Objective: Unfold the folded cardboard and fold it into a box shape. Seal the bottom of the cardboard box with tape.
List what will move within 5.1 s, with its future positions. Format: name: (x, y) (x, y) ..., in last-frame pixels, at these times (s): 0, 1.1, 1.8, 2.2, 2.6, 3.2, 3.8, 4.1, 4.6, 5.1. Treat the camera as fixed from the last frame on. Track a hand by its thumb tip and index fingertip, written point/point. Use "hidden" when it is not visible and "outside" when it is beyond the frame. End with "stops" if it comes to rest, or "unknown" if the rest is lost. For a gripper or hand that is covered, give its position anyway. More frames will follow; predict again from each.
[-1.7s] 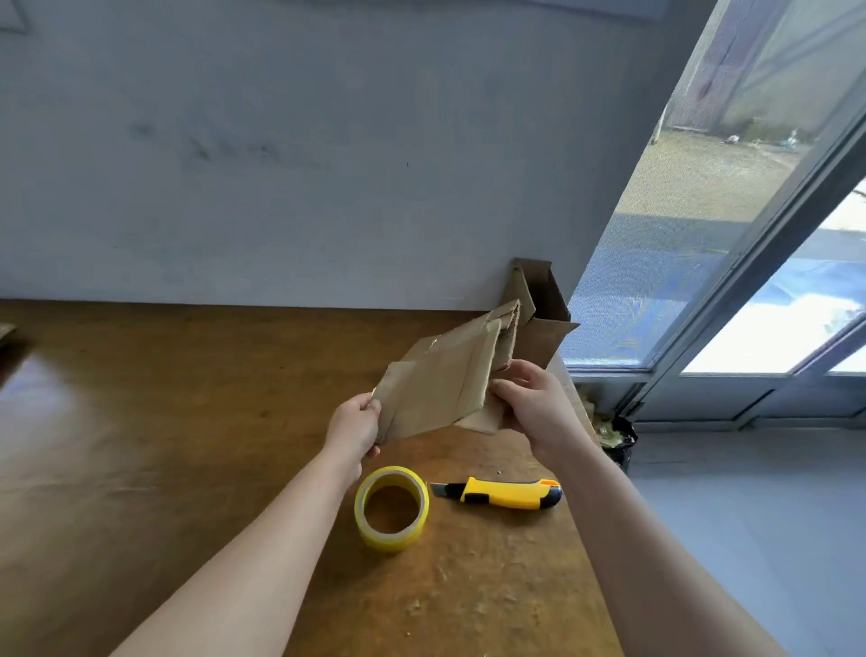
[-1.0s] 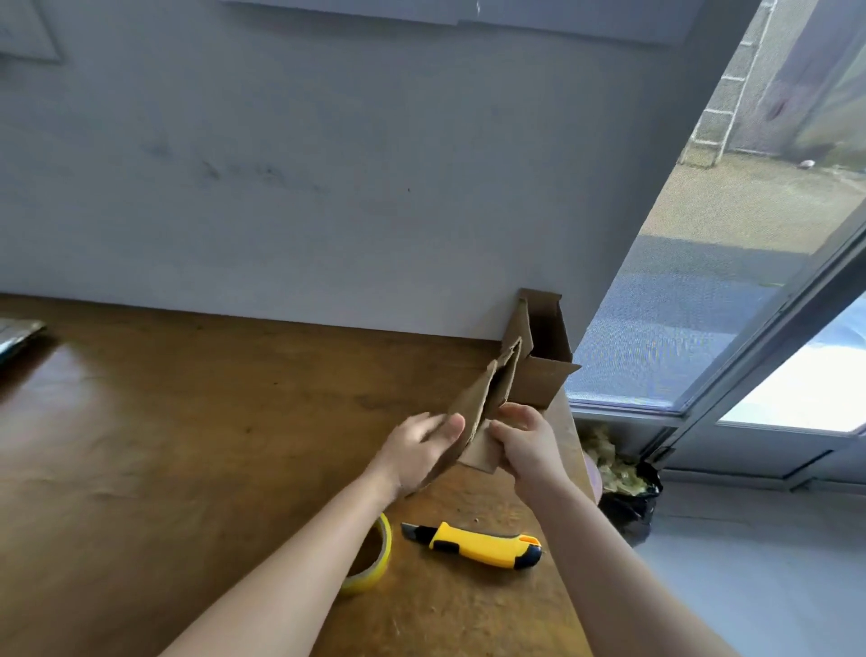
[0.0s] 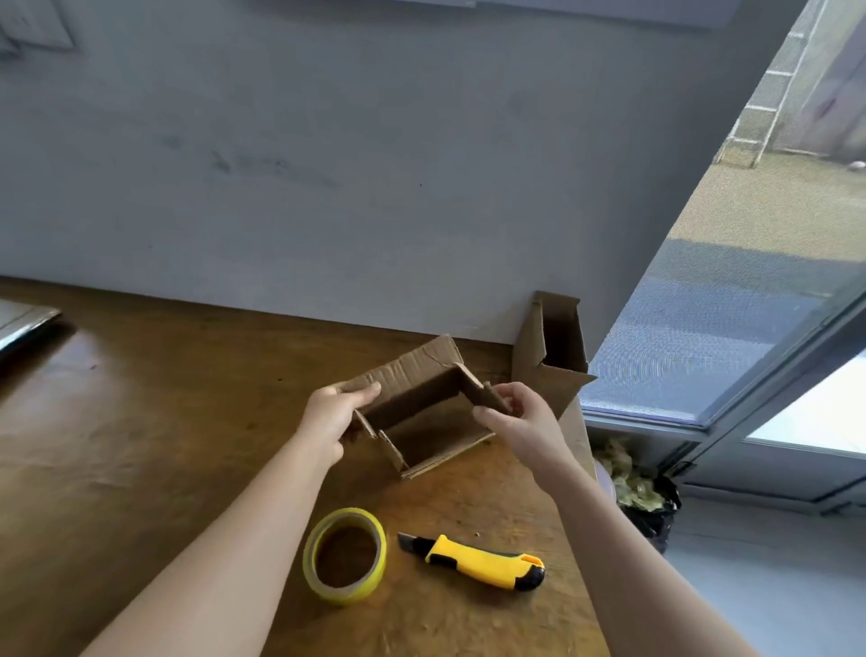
small brown cardboard box: (426, 406) (439, 431) (433, 435) (432, 442) (426, 439) (429, 426) (437, 464) stops
yellow tape roll: (345, 555) (345, 555) (345, 555) (345, 555) (345, 555) (406, 497) (435, 408) (443, 390) (432, 400) (431, 397)
left hand: (380, 382)/(375, 389) (427, 483)/(420, 416) (413, 411)/(398, 324) (413, 413)/(406, 385) (385, 408)/(382, 387) (397, 463)/(412, 455) (408, 391)/(412, 392) (437, 415)/(413, 360) (403, 351)/(418, 374) (392, 367)/(391, 387)
right hand: (473, 407)/(483, 395) (475, 419)/(468, 403) (457, 421)/(488, 399) (464, 418)/(470, 397) (466, 423)/(453, 403) (464, 420)/(451, 405) (461, 380)/(442, 410) (442, 356)/(446, 382) (424, 361)/(430, 383) (424, 368)/(440, 394)

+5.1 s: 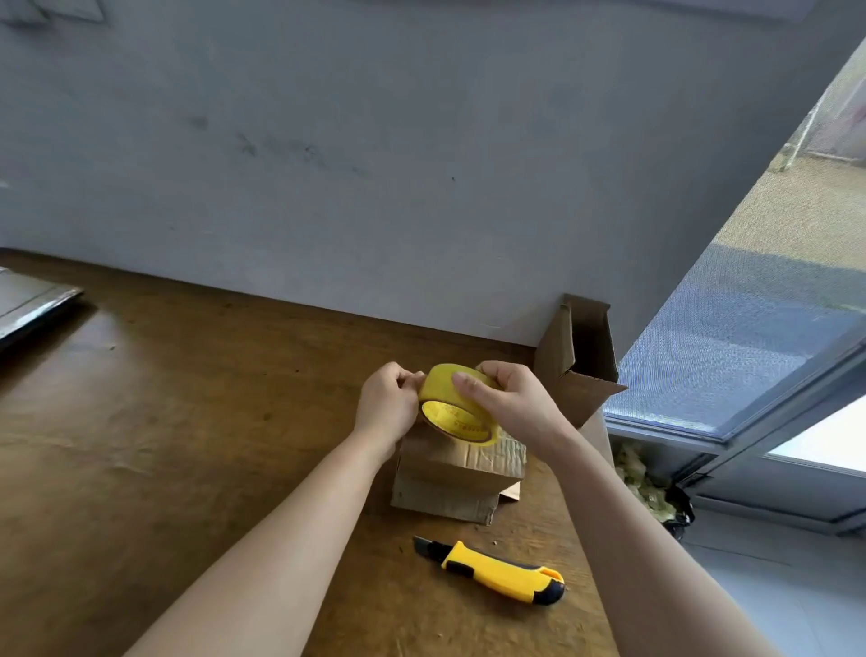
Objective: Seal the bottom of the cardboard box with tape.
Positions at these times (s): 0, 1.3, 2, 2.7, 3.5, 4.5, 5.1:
small brown cardboard box: (457, 467) (457, 467) (457, 467) (458, 451) (437, 482) (385, 520) (385, 518)
yellow tape roll: (459, 402) (475, 387) (454, 389) (457, 381) (437, 418) (418, 474) (470, 484)
left hand: (416, 367)/(415, 388) (401, 379)/(405, 393) (389, 389)/(394, 401) (399, 382)/(406, 382) (387, 408)/(403, 399) (322, 458)/(337, 456) (322, 462)/(334, 454)
right hand: (452, 372)/(468, 400) (450, 354)/(489, 373) (425, 361)/(445, 366) (429, 362)/(453, 369) (405, 394)/(439, 407) (370, 440)/(421, 456) (408, 445)/(466, 464)

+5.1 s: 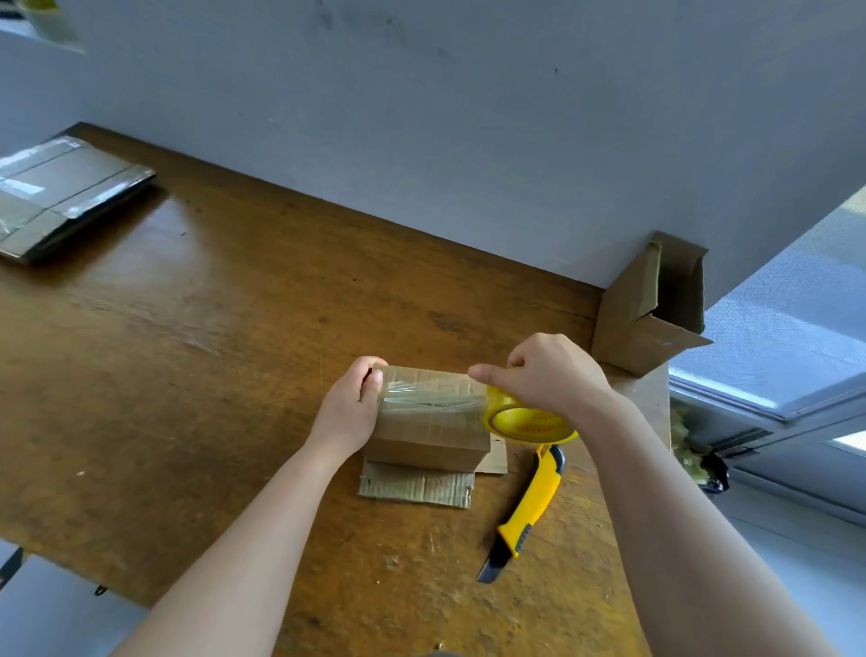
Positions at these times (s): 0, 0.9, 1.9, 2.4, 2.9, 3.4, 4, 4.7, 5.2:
small brown cardboard box: (428, 431) (429, 429) (392, 388) (374, 368) (375, 362) stops
yellow tape roll: (530, 410) (527, 436) (449, 442) (425, 466) (417, 448) (410, 443) (412, 441) (390, 443) (371, 453)
yellow and black utility knife: (528, 509) (528, 509) (528, 509) (528, 509) (528, 509) (528, 509) (514, 520) (476, 425) (446, 407)
left hand: (377, 368)/(387, 363) (379, 369)/(385, 364) (388, 371)/(398, 341) (383, 361)/(385, 328) (399, 393)/(387, 328) (343, 365)/(339, 368) (401, 403)/(380, 401) (382, 405)/(375, 404) (381, 406)/(365, 401)
right hand: (467, 364)/(524, 392) (483, 387)/(505, 391) (441, 411)/(438, 423) (401, 414)/(409, 436) (400, 416)/(408, 420) (398, 431)/(406, 422) (517, 510)/(499, 476) (458, 430)/(458, 420) (411, 392)/(421, 388)

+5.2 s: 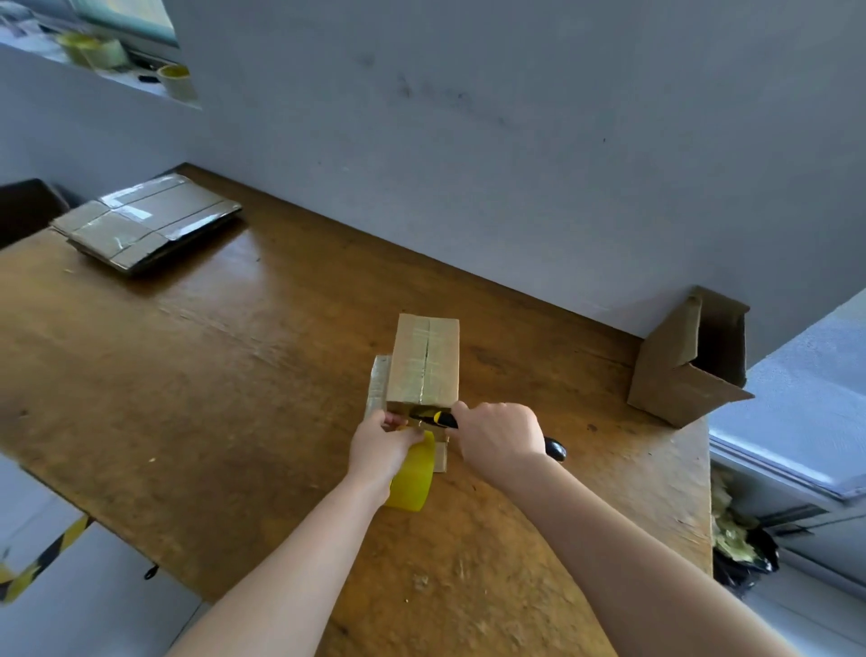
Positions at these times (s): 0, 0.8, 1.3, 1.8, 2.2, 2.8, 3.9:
yellow tape roll: (411, 470) (394, 470) (394, 472) (383, 474) (381, 476) (355, 497) (362, 495)
yellow and black utility knife: (487, 432) (500, 500) (488, 501) stops
left hand: (424, 426)/(410, 420) (416, 434)/(405, 423) (418, 432)/(405, 424) (403, 434)/(396, 436) (405, 434)/(401, 429) (403, 487)/(402, 494) (405, 539)/(409, 446)
right hand: (454, 415)/(463, 413) (466, 498)/(488, 475) (413, 415)/(430, 375) (409, 413)/(429, 379) (402, 416)/(429, 380) (404, 412)/(423, 379) (411, 412)/(426, 372)

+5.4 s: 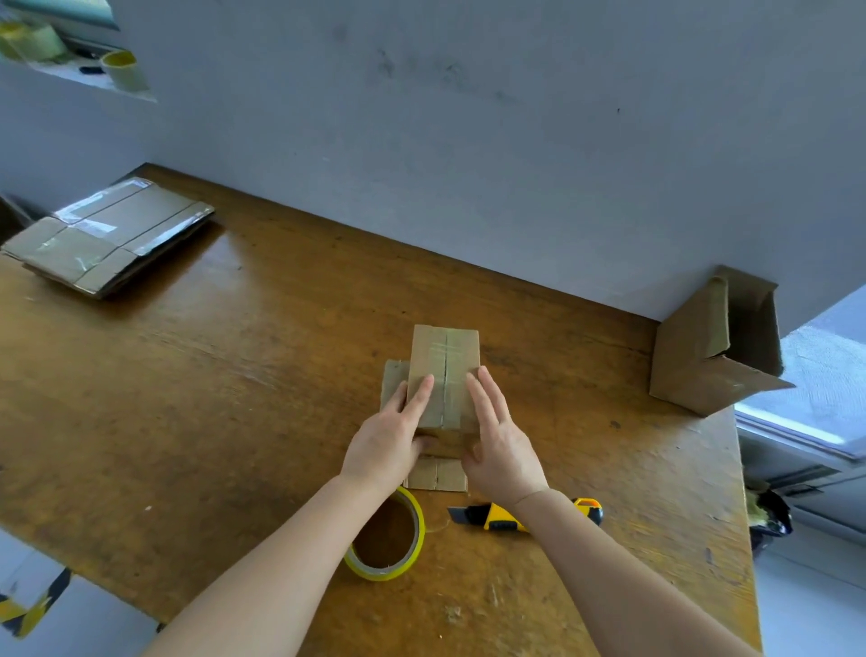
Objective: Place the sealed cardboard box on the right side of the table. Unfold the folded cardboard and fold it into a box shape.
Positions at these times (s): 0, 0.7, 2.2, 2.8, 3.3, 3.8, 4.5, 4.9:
small brown cardboard box: (444, 393) (471, 360) (619, 336) (625, 332) stops
left hand: (431, 430)/(424, 365) (434, 375)/(413, 364) (605, 313)/(597, 289) (595, 319)/(581, 290) (341, 333)/(328, 284) outside outside outside
right hand: (464, 446)/(465, 377) (503, 361)/(521, 355) (680, 340)/(677, 329) (686, 336)/(698, 327) (495, 340)/(512, 287) (112, 396)/(103, 320) outside (35, 281)/(47, 247)

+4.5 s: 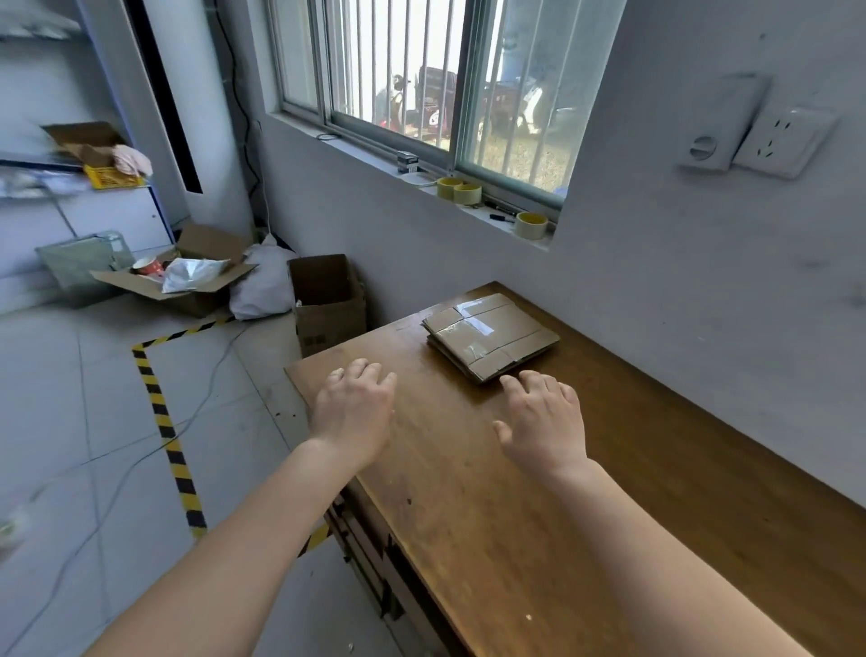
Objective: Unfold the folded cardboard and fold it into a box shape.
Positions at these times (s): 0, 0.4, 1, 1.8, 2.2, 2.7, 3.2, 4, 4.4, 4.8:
larger flattened cardboard box with tape remnants: (491, 332) (491, 332) (491, 332) (517, 348) (575, 398) (669, 490) (825, 628) outside outside outside
left hand: (392, 401)/(391, 372) (415, 346)/(420, 333) (443, 328)/(441, 311) (471, 325)/(465, 318) (516, 386)/(516, 372) (589, 474)/(591, 451) (749, 614)/(703, 553) outside/(847, 628) outside outside
right hand: (491, 417)/(503, 375) (499, 371)/(510, 348) (490, 363)/(509, 356) (538, 356)/(562, 358) (623, 427)/(654, 426) (750, 566)/(795, 569) outside outside outside outside

